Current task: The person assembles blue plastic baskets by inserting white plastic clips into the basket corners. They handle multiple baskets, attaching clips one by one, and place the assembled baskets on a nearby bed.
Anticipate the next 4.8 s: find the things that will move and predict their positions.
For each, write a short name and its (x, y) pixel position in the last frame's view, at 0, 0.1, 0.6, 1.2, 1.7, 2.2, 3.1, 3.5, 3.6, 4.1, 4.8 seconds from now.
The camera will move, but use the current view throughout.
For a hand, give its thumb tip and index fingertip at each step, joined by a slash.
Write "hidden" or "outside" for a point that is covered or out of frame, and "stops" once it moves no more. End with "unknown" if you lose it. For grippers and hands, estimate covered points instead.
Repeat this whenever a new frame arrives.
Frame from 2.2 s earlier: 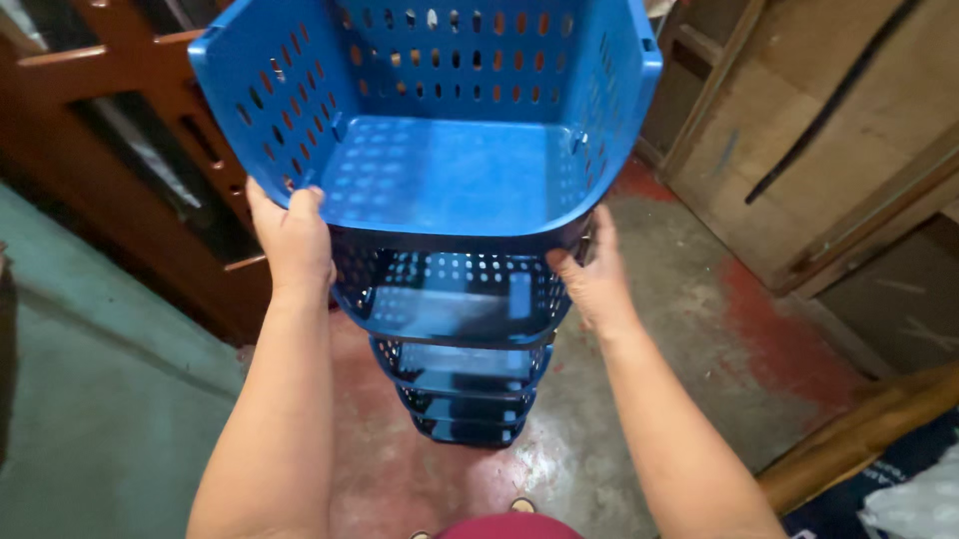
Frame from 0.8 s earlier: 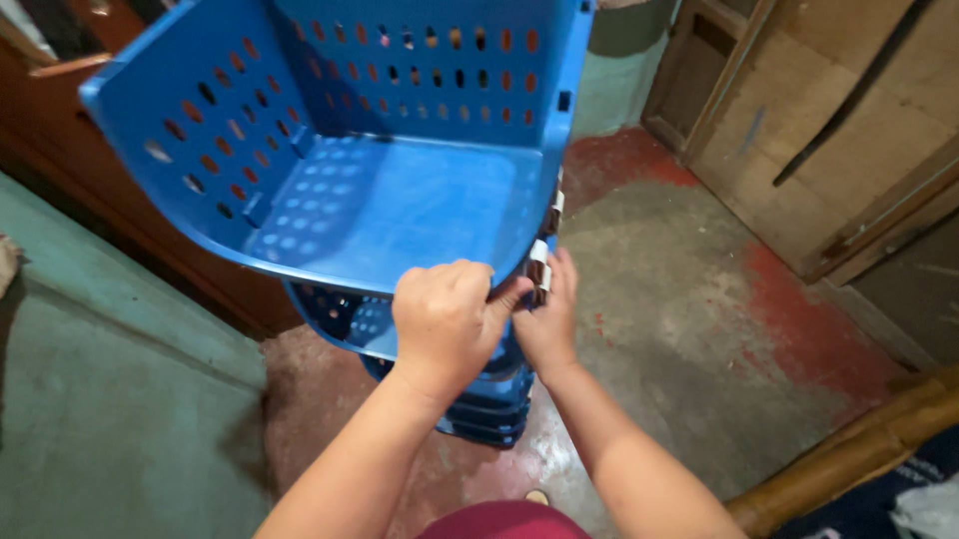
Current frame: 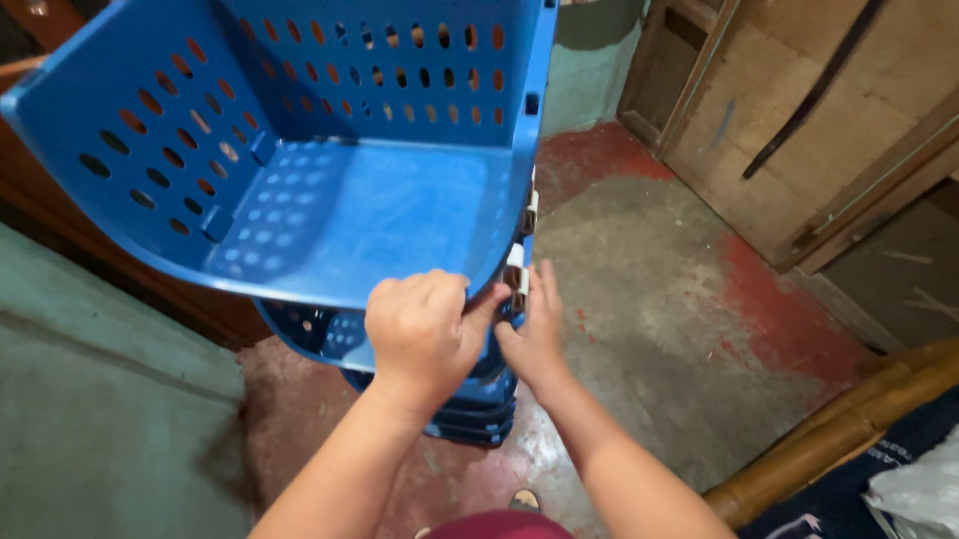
blue perforated plastic basket: (330, 157) (330, 158) (320, 152) (320, 155) (345, 142) (323, 143) (319, 136) (327, 136) (334, 135) (328, 138) (329, 142)
left hand: (508, 294)/(463, 314) (506, 294)/(460, 322) (502, 295)/(456, 321) (506, 278)/(468, 306) (531, 288)/(476, 305) (480, 27)/outside (606, 29)/(553, 52) outside outside (583, 28)/(605, 12) outside
right hand: (504, 309)/(533, 263) (499, 285)/(517, 241) (486, 282)/(499, 269) (481, 294)/(497, 286) (536, 191)/(535, 170) (537, 183)/(518, 185) (548, 177)/(523, 182) (535, 186)/(522, 182) (538, 190)/(525, 186) (539, 188)/(523, 185) (537, 196)/(528, 199)

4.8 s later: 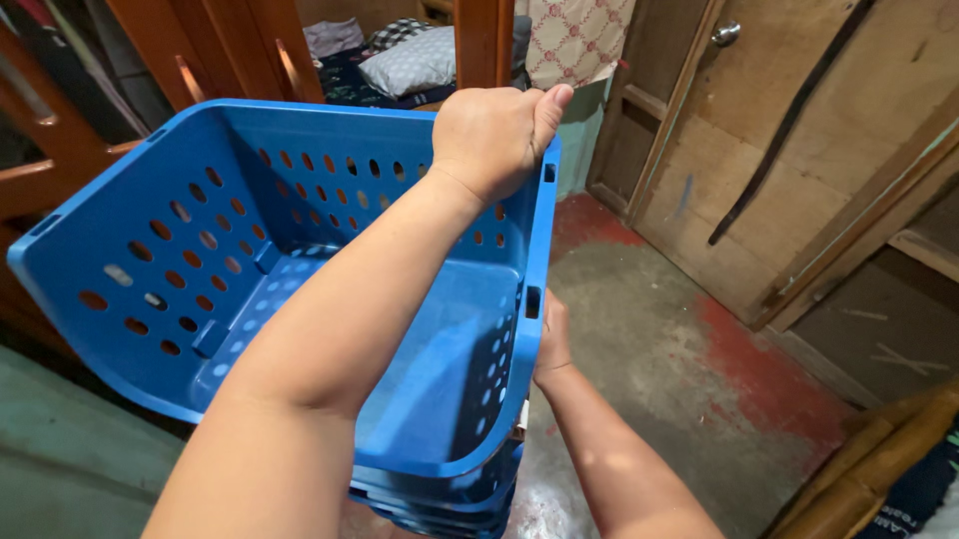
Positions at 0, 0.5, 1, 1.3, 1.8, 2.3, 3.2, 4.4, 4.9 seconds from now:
blue perforated plastic basket: (322, 277) (287, 267) (322, 266) (330, 272) (359, 259) (386, 246) (314, 277) (382, 246) (236, 319)
stack of blue baskets with white clips: (437, 494) (438, 484) (438, 491) (442, 498) (435, 482) (423, 473) (407, 482) (327, 538) outside
left hand: (566, 94)/(534, 132) (512, 30)/(496, 66) (558, 69)/(534, 110) (560, 71)/(531, 110) (519, 117)/(505, 91) (476, 375)/(448, 317) (348, 446)/(321, 450) (268, 431)/(237, 395) (265, 415)/(260, 406)
right hand: (522, 298)/(514, 300) (533, 285)/(516, 305) (550, 338)/(535, 289) (489, 410)/(503, 349) (512, 381)/(515, 352) (511, 341)/(521, 292) (505, 327)/(503, 306) (205, 501)/(228, 436) (132, 449)/(191, 467)

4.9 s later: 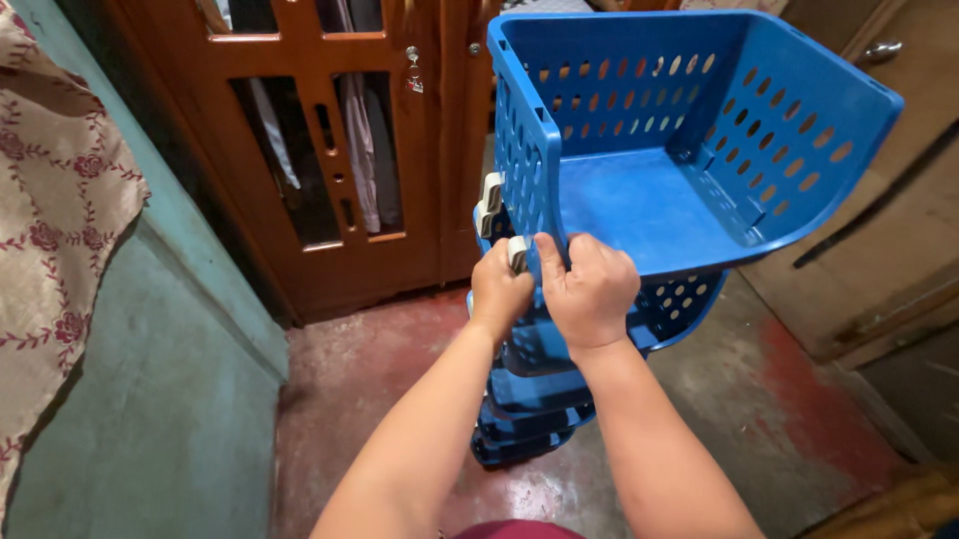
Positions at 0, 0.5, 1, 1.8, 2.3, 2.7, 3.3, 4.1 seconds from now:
blue perforated plastic basket: (659, 157) (657, 150) (659, 145) (672, 136) (698, 134) (712, 126) (702, 120) (720, 119)
stack of blue baskets with white clips: (547, 367) (540, 359) (538, 353) (545, 351) (581, 332) (587, 326) (586, 316) (602, 321)
left hand: (526, 262)/(520, 255) (527, 261)/(519, 255) (526, 264)/(519, 256) (532, 268)/(526, 252) (505, 195)/(489, 173) (541, 182)/(529, 170) (537, 176)/(521, 175) (525, 194)/(513, 179)
right hand: (537, 235)/(564, 259) (541, 228)/(570, 250) (541, 231)/(569, 257) (538, 229)/(576, 251) (611, 29)/(603, 48) (530, 32)/(562, 59) (533, 83)/(565, 75) (575, 37)/(588, 21)

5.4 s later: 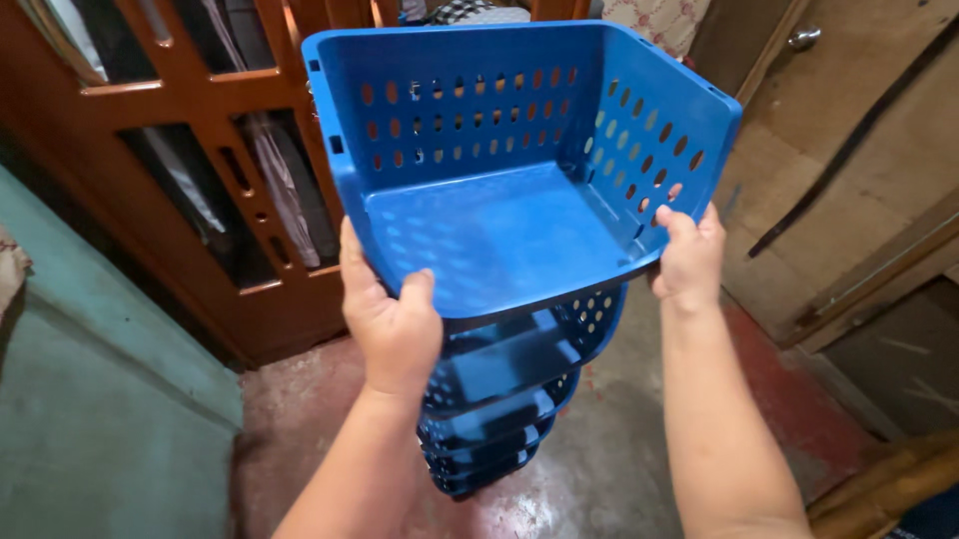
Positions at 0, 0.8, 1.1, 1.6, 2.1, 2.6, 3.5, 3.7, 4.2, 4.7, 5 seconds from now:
blue perforated plastic basket: (502, 177) (498, 178) (480, 191) (472, 193) (469, 200) (467, 199) (493, 209) (505, 189) (489, 200) stops
stack of blue baskets with white clips: (502, 386) (502, 386) (502, 386) (507, 401) (505, 407) (496, 406) (527, 433) stops
left hand: (421, 272)/(363, 207) (561, 384)/(521, 333) (546, 292)/(569, 288) (558, 308)/(555, 293) (541, 318)/(541, 306) (539, 325)/(541, 311) (629, 342)/(591, 348) (626, 343)/(587, 350) (619, 339)/(575, 352) (614, 341)/(568, 355) (611, 344)/(569, 358)
right hand: (663, 212)/(669, 185) (640, 247)/(671, 231) (617, 260)/(651, 241) (600, 334)/(619, 283) (586, 303)/(582, 294) (582, 308)/(586, 301) (574, 323)/(577, 311) (573, 322)/(576, 314) (572, 327)/(572, 324) (570, 328)/(573, 329) (563, 337)/(574, 329)

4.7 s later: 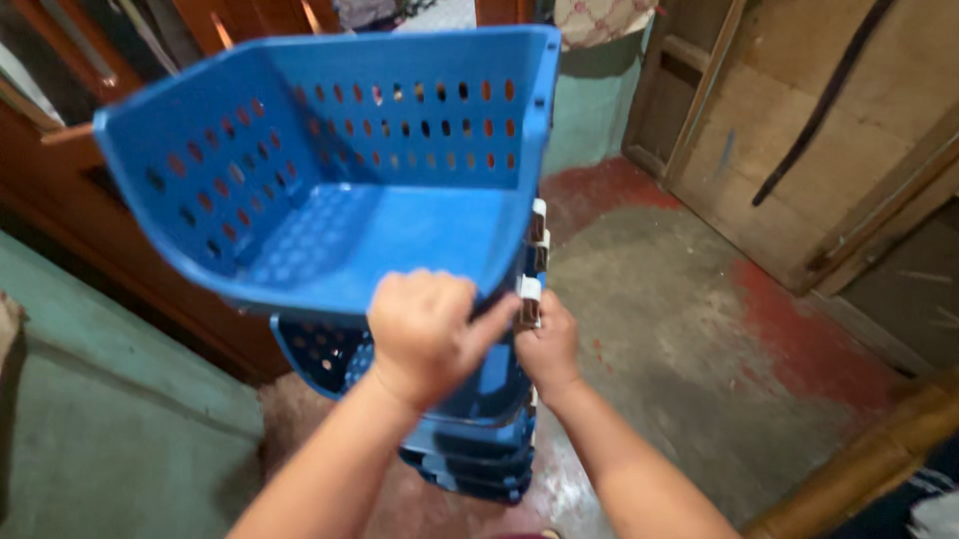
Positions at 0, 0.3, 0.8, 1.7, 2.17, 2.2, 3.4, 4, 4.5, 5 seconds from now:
blue perforated plastic basket: (352, 183) (354, 179) (369, 171) (371, 182) (383, 183) (380, 183) (371, 143) (367, 126) (304, 125) (270, 145)
stack of blue baskets with white clips: (457, 416) (466, 415) (464, 414) (455, 417) (461, 402) (463, 401) (461, 379) (447, 378) (428, 378) (428, 378)
left hand: (519, 310)/(466, 329) (516, 314)/(467, 332) (517, 331)/(467, 343) (485, 332)/(472, 296) (526, 46)/(547, 7) (529, 45)/outside outside outside outside outside
right hand: (518, 304)/(521, 305) (514, 314)/(523, 305) (547, 223)/(564, 198) (545, 213)/(539, 200) (551, 220)/(549, 203) (549, 222)/(549, 204) (531, 235)/(542, 210) (523, 240)/(534, 199) (576, 166)/(612, 81) (436, 238)/(471, 189)

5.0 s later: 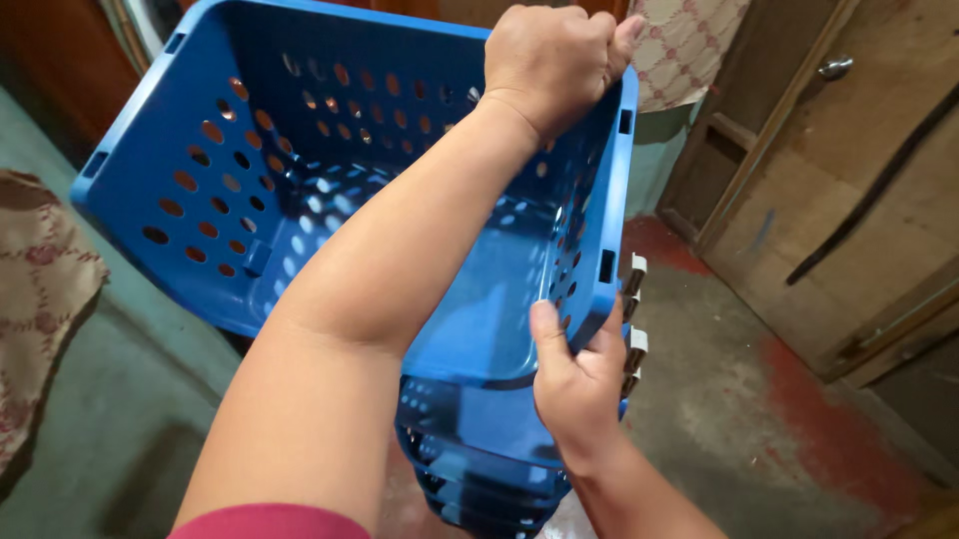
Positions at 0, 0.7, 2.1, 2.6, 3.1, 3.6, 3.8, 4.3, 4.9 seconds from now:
blue perforated plastic basket: (382, 192) (443, 185) outside outside outside outside outside outside outside
left hand: (636, 23)/(595, 52) (464, 364)/(447, 272) (954, 481)/(945, 386) outside outside outside outside outside (856, 536)/(846, 465)
right hand: (536, 305)/(576, 260) (637, 262)/(658, 224) unknown

